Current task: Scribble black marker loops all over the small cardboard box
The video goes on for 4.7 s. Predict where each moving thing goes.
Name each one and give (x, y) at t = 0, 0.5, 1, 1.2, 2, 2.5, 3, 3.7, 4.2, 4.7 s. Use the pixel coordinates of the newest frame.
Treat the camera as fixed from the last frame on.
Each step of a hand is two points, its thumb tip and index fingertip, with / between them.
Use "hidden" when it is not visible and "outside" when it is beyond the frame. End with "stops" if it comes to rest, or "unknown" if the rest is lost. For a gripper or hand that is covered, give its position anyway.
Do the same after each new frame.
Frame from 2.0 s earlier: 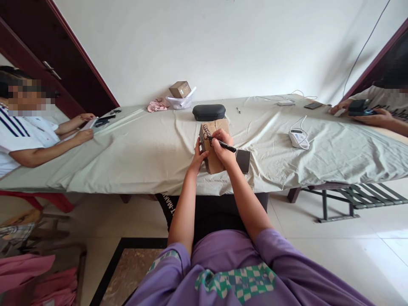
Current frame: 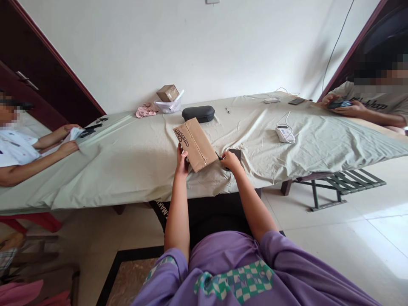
black marker pen: (222, 158) (220, 157) (218, 150) (218, 147) (226, 150) (225, 155) (225, 155) (223, 155) (222, 153) (219, 146)
left hand: (187, 152)/(182, 140) (185, 151)/(183, 140) (188, 152)/(184, 141) (185, 152)/(183, 141) (189, 152)/(185, 140) (191, 153)/(187, 141) (196, 159)/(179, 140) (205, 164)/(186, 145) stops
right hand: (224, 163)/(221, 159) (222, 160)/(219, 157) (219, 153)/(217, 154) (219, 150)/(218, 150) (232, 134)/(224, 146) (227, 136)/(224, 148) (226, 137)/(226, 150) (223, 140)/(223, 153) (220, 141)/(223, 153) (217, 135)/(218, 139)

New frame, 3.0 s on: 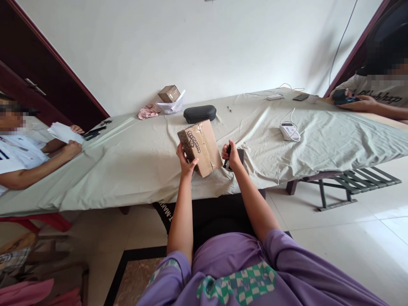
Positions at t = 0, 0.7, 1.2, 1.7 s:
black marker pen: (228, 155) (225, 156) (225, 153) (221, 146)
left hand: (198, 160)/(181, 141) (207, 165)/(188, 146) stops
right hand: (228, 136)/(228, 150) (225, 140)/(226, 153) (223, 141)/(225, 153) (219, 135)/(221, 139)

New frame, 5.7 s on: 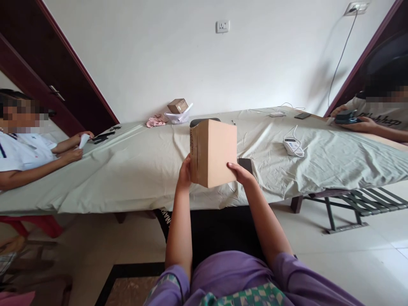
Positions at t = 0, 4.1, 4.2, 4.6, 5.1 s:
left hand: (188, 155)/(197, 150) (207, 170)/(199, 156) (209, 171)/(199, 156) (208, 169)/(197, 155) (205, 167)/(197, 156)

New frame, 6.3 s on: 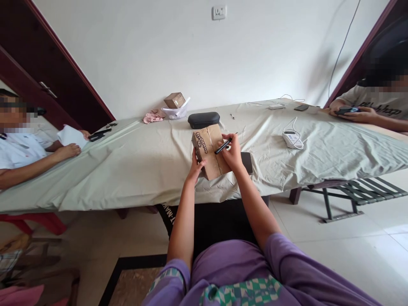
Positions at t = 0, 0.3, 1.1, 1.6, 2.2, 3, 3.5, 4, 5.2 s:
small cardboard box with black scribbles: (211, 151) (210, 152) (210, 151) (210, 151) (211, 152) (211, 152) (212, 153) (212, 153) (220, 151)
black marker pen: (223, 146) (225, 142) (219, 149) (221, 150) (249, 147) (231, 148) hidden hidden hidden
right hand: (219, 143)/(226, 139) (218, 135)/(214, 133) (205, 146)/(208, 150) (206, 142)/(209, 145) (251, 142)/(246, 145) (235, 150)/(233, 148) (225, 143)/(223, 144) (227, 135)/(227, 143) (232, 154)/(223, 148)

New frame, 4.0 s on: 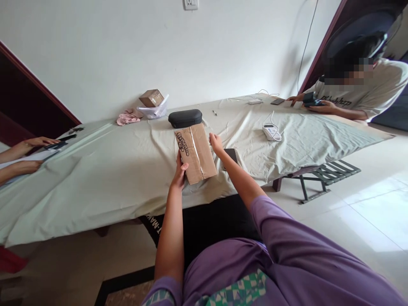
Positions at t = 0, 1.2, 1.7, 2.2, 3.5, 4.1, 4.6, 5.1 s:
small cardboard box with black scribbles: (196, 153) (204, 151) (197, 154) (202, 151) (199, 156) (194, 156) (184, 154) (185, 154)
left hand: (187, 163)/(182, 147) (191, 161)/(181, 145) (195, 168)/(180, 146) (195, 177)/(185, 150) (191, 168)/(180, 147) (182, 163)/(181, 150) (169, 161)/(177, 157) (168, 163)/(182, 157)
right hand: (210, 133)/(211, 141) (216, 152)/(207, 147) (214, 159)/(211, 139) (212, 172)/(209, 144) (210, 158)/(207, 145) (214, 159)/(209, 141) (214, 152)/(210, 146) (207, 148)/(208, 147)

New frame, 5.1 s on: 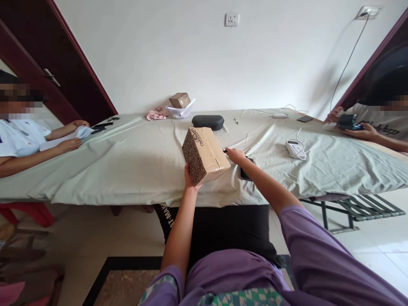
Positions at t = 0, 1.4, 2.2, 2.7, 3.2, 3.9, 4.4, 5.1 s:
small cardboard box with black scribbles: (205, 156) (213, 156) stops
black marker pen: (226, 151) (223, 147) (217, 150) (253, 150) (235, 154) (229, 148) stops
left hand: (189, 161)/(202, 158) (206, 160)/(200, 151) (205, 162)/(200, 151) (203, 164)/(202, 151) stops
right hand: (226, 153)/(226, 153) (208, 145)/(209, 147) (204, 147)/(205, 149) (252, 143)/(248, 144) (240, 158)/(236, 156) (229, 150)/(227, 150) (231, 139)/(229, 141) (232, 139)/(232, 142)

